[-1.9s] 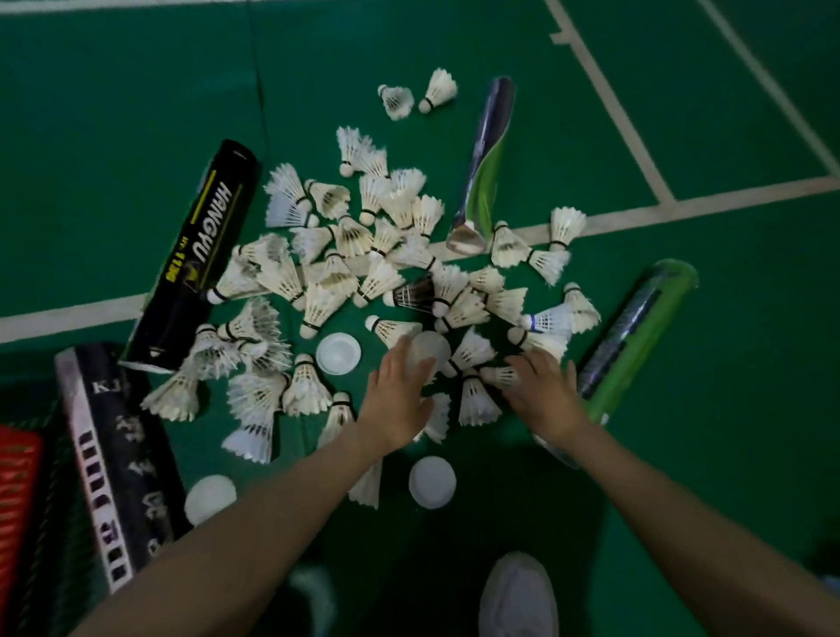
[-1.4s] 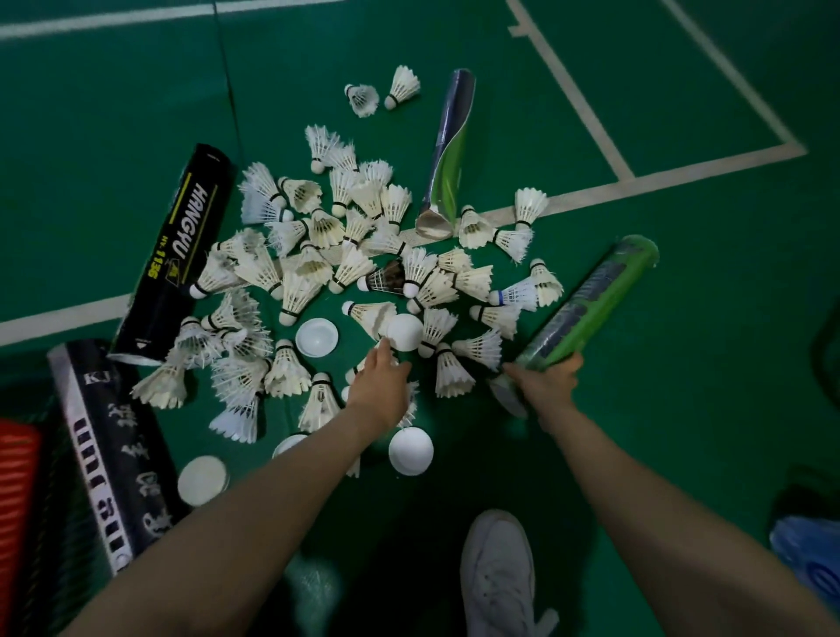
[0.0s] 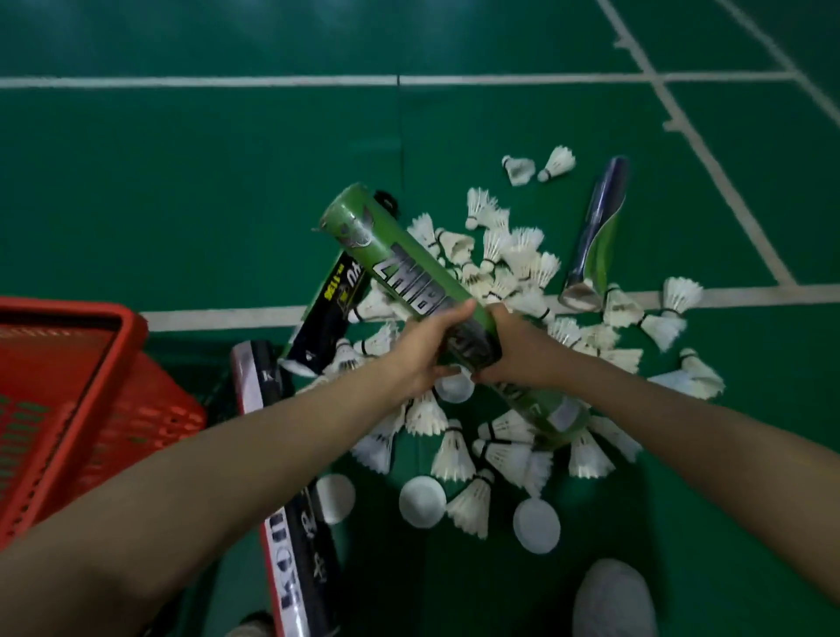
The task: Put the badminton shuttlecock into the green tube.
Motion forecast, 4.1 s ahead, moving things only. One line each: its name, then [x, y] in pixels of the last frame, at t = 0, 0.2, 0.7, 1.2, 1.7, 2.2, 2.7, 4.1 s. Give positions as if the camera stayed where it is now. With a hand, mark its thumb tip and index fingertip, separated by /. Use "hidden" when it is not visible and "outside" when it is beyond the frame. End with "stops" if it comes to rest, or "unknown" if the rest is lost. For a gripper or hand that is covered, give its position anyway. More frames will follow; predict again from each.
green shuttlecock tube: [446, 309] [485, 360] [614, 444] [650, 473] [636, 473] [602, 481] [586, 470] [628, 522]
white shuttlecock: [505, 461] [505, 461] [505, 461] [515, 461] [491, 409] [451, 357] [439, 361] hidden
white shuttlecock: [509, 428] [509, 428] [509, 428] [509, 428] [509, 428] [509, 428] [509, 428] [455, 404]
left hand: [477, 304]/[476, 320] [404, 274]/[403, 287] [512, 355]/[503, 366] [490, 491]/[504, 454] [493, 420]/[487, 385] [463, 362]/[439, 347] [450, 362]/[449, 335] [465, 417]/[445, 394]
right hand: [469, 379]/[474, 324] [504, 409]/[507, 349] [525, 432]/[542, 357] [571, 447]/[593, 385] [558, 456]/[581, 384] [523, 462]/[550, 391] [511, 454]/[535, 383] [546, 493]/[564, 417]

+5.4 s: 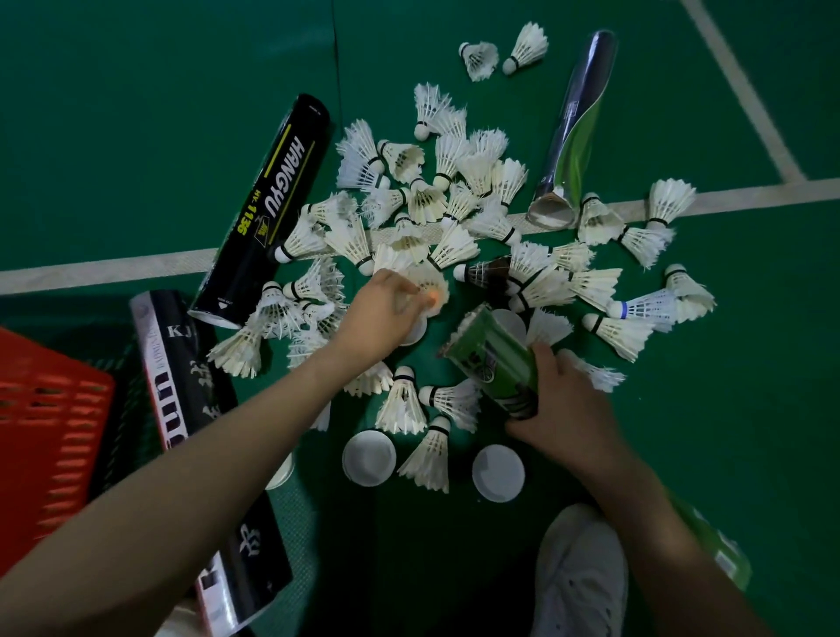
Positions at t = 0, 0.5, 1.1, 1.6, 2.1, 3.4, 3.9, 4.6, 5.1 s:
green shuttlecock tube: [591, 447] [564, 428] [543, 448] [554, 453] [559, 428] [574, 449] [575, 430] stops
white shuttlecock: [425, 288] [395, 322] hidden hidden hidden hidden hidden hidden hidden
white shuttlecock: [307, 349] [307, 349] [325, 332] [319, 328] [402, 336] hidden hidden hidden hidden
white shuttlecock: [370, 378] [370, 378] [370, 378] [370, 378] [370, 378] [364, 340] [394, 341] hidden hidden
white shuttlecock: [391, 260] [391, 260] [391, 260] [391, 260] [391, 260] [391, 260] [391, 260] [389, 267] [384, 291]
left hand: [421, 287]/[413, 290] [387, 290]/[402, 302] [331, 334]/[329, 312] [308, 341]/[290, 321] [379, 344]/[400, 305] [375, 350]/[355, 330] [373, 275]/[407, 270] [391, 279]/[386, 249] [383, 273]/[380, 271]
right hand: [500, 419]/[528, 341] [458, 414]/[486, 318] [433, 417]/[464, 328] [450, 427]/[475, 340] [457, 418]/[477, 324] [481, 429]/[501, 343] [468, 415]/[485, 321] [470, 400]/[498, 323] [471, 394]/[505, 317]

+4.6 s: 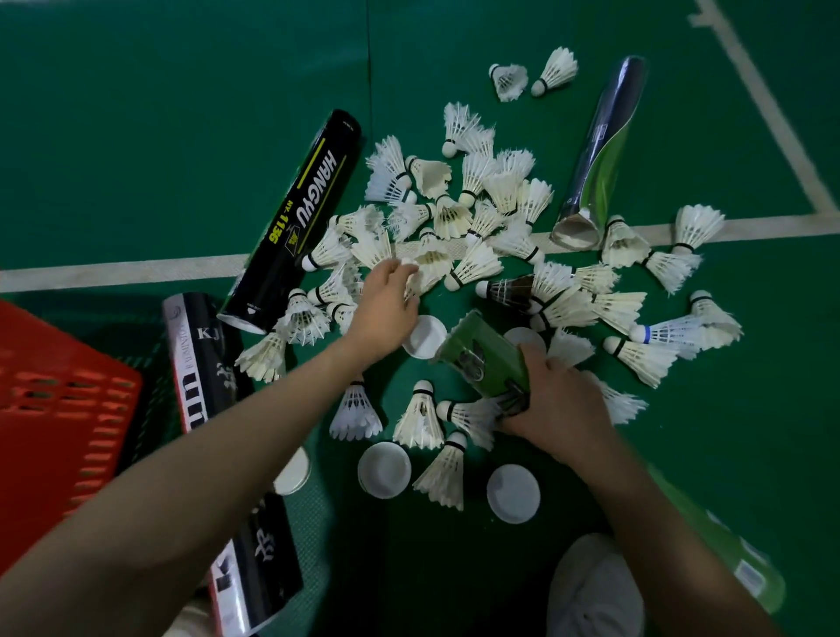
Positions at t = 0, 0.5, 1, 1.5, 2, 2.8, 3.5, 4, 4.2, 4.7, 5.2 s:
green shuttlecock tube: [604, 460] [601, 454] [580, 454] [553, 450] [558, 448] [572, 477] [554, 453] [575, 426] [574, 416] [571, 407] [578, 433]
white shuttlecock: [412, 281] [406, 303] [412, 339] [383, 356] hidden hidden hidden hidden hidden hidden hidden
bluish-white shuttlecock: [354, 414] [354, 414] [354, 414] [354, 414] [354, 414] [363, 390] [383, 362] hidden hidden hidden hidden
white shuttlecock: [430, 257] [430, 257] [430, 257] [430, 257] [430, 257] [430, 257] [430, 257] [430, 257] [431, 252] [434, 267] [448, 300]
left hand: [415, 293]/[411, 263] [408, 287]/[405, 284] [402, 324]/[411, 344] [375, 342]/[379, 340] [388, 348]/[395, 361] [354, 396]/[338, 381] [379, 315]/[411, 315] [439, 254]/[451, 270] [443, 267]/[438, 251] [430, 221]/[423, 249] [450, 265]/[461, 253]
right hand: [489, 419]/[520, 342] [491, 413]/[527, 336] [472, 426]/[500, 336] [447, 434]/[469, 344] [436, 428]/[460, 335] [464, 444]/[489, 356] [451, 439]/[475, 348] [481, 400]/[513, 314] [492, 387]/[534, 312] [495, 381]/[533, 304] [488, 407]/[523, 316]

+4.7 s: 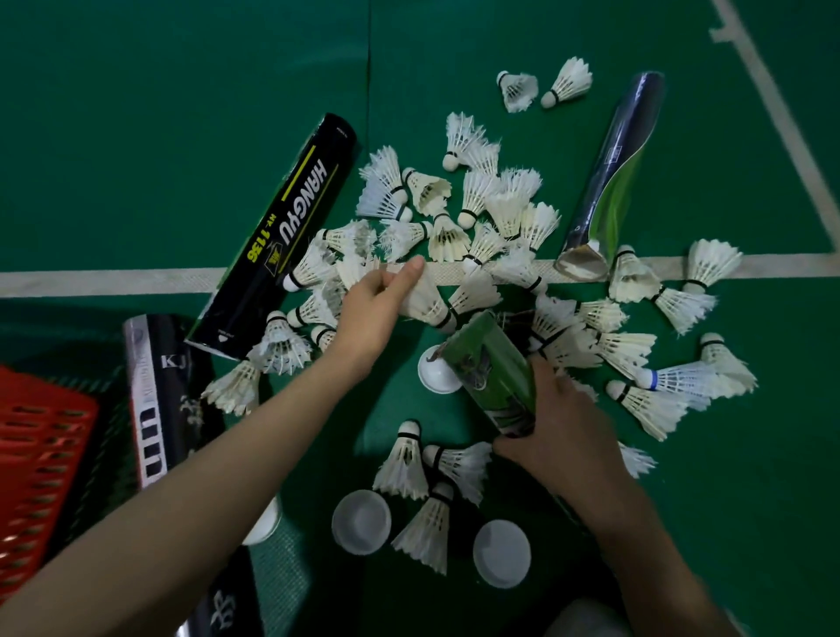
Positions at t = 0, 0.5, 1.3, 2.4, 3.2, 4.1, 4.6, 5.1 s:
green shuttlecock tube: [571, 473] [578, 513] [616, 523] [602, 534] [619, 527] [613, 531] [617, 572] [596, 535]
white shuttlecock: [427, 301] [437, 347] hidden hidden hidden hidden hidden hidden
white shuttlecock: [475, 292] [475, 292] [486, 293] [468, 347] hidden hidden hidden hidden
black shuttlecock: [516, 324] [516, 324] [516, 324] [516, 324] [511, 326] [453, 317] [477, 367] hidden
left hand: [422, 256]/[415, 282] [442, 312]/[457, 294] [468, 319]/[494, 269] [468, 347]/[473, 349] [505, 338]/[524, 315] [459, 320]/[435, 338] [477, 398]/[497, 351] [441, 347]/[463, 338]
right hand: [487, 435]/[533, 348] [478, 471]/[522, 368] [537, 472]/[591, 389] [503, 481]/[550, 384] [531, 475]/[589, 395] [525, 490]/[577, 395] [510, 511]/[556, 409] [479, 470]/[524, 368]

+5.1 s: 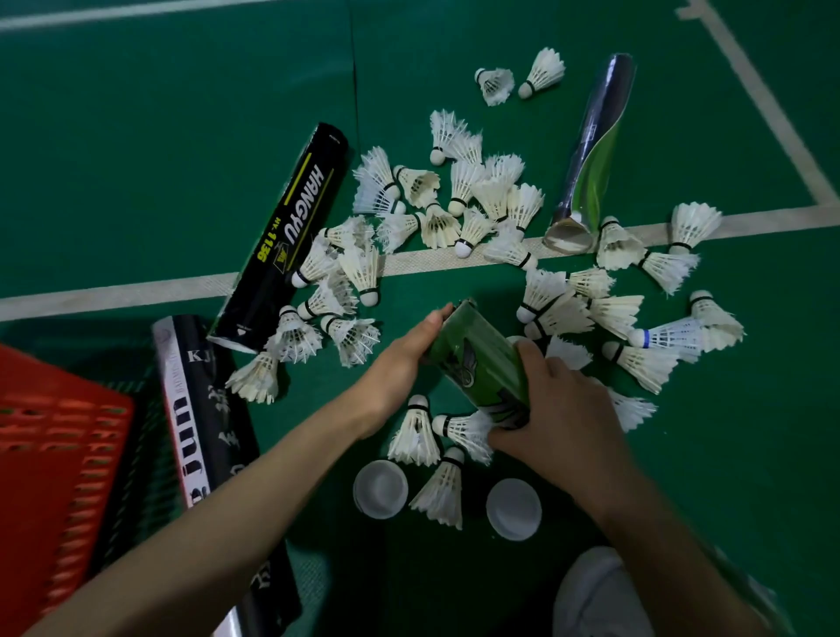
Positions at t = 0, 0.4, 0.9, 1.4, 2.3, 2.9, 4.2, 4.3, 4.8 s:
green shuttlecock tube: [591, 466] [552, 444] [543, 422] [545, 432] [582, 491] [574, 491] [612, 503] [607, 502] [600, 501]
white shuttlecock: [362, 273] [362, 273] [376, 281] [416, 292] hidden hidden hidden hidden hidden
white shuttlecock: [413, 435] [413, 435] [413, 435] [413, 435] [413, 435] [383, 380] hidden hidden hidden
white shuttlecock: [441, 491] [441, 491] [441, 491] [441, 491] [441, 491] [441, 491] [441, 491] [447, 489] [391, 389]
left hand: [437, 313]/[458, 307] [405, 271]/[409, 274] [364, 271]/[363, 246] [419, 289]/[424, 287] [420, 392]/[399, 380] [390, 386]/[383, 375] [460, 462]/[424, 442] [465, 488]/[419, 456] [408, 392]/[394, 379]
right hand: [481, 421]/[515, 327] [457, 409]/[494, 322] [461, 398]/[497, 328] [466, 411]/[509, 319] [486, 453]/[523, 365] [485, 462]/[512, 374] [506, 464]/[527, 380] [507, 463]/[532, 379] [503, 467]/[524, 378]

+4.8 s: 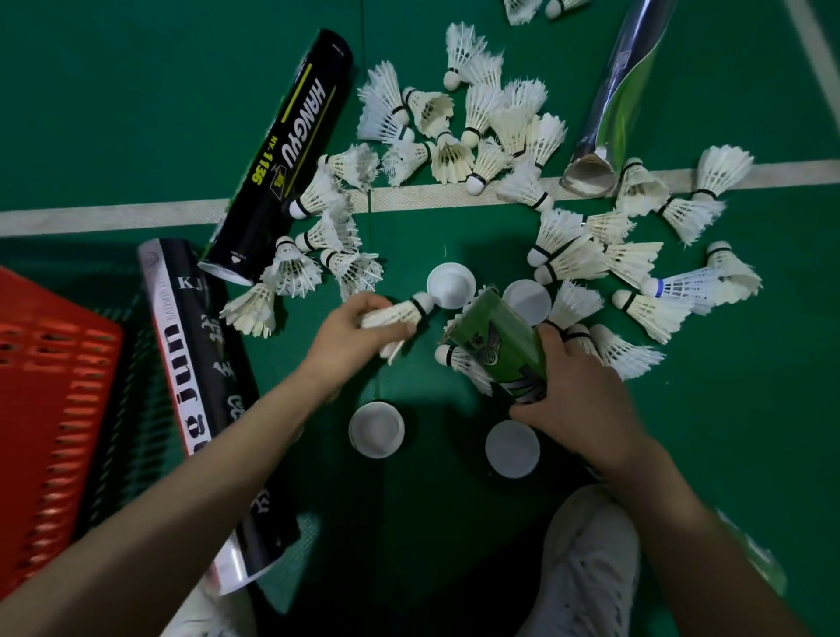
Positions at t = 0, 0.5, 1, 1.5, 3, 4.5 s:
green shuttlecock tube: [604, 440] [594, 423] [624, 428] [610, 424] stops
white shuttlecock: [396, 323] [410, 309] hidden hidden [467, 289] [378, 313]
round white plastic lid: [450, 285] [450, 285] [450, 285] [450, 285] [450, 285] [478, 281]
left hand: [414, 328]/[399, 315] [414, 240]/[453, 254] [452, 238]/[487, 246] [463, 277]/[468, 300] [465, 311]/[461, 290] [460, 312]/[475, 285]
right hand: [508, 406]/[534, 320] [485, 399]/[505, 303] [495, 393]/[515, 301] [495, 387]/[526, 299] [505, 390]/[533, 309] [513, 388]/[546, 308]

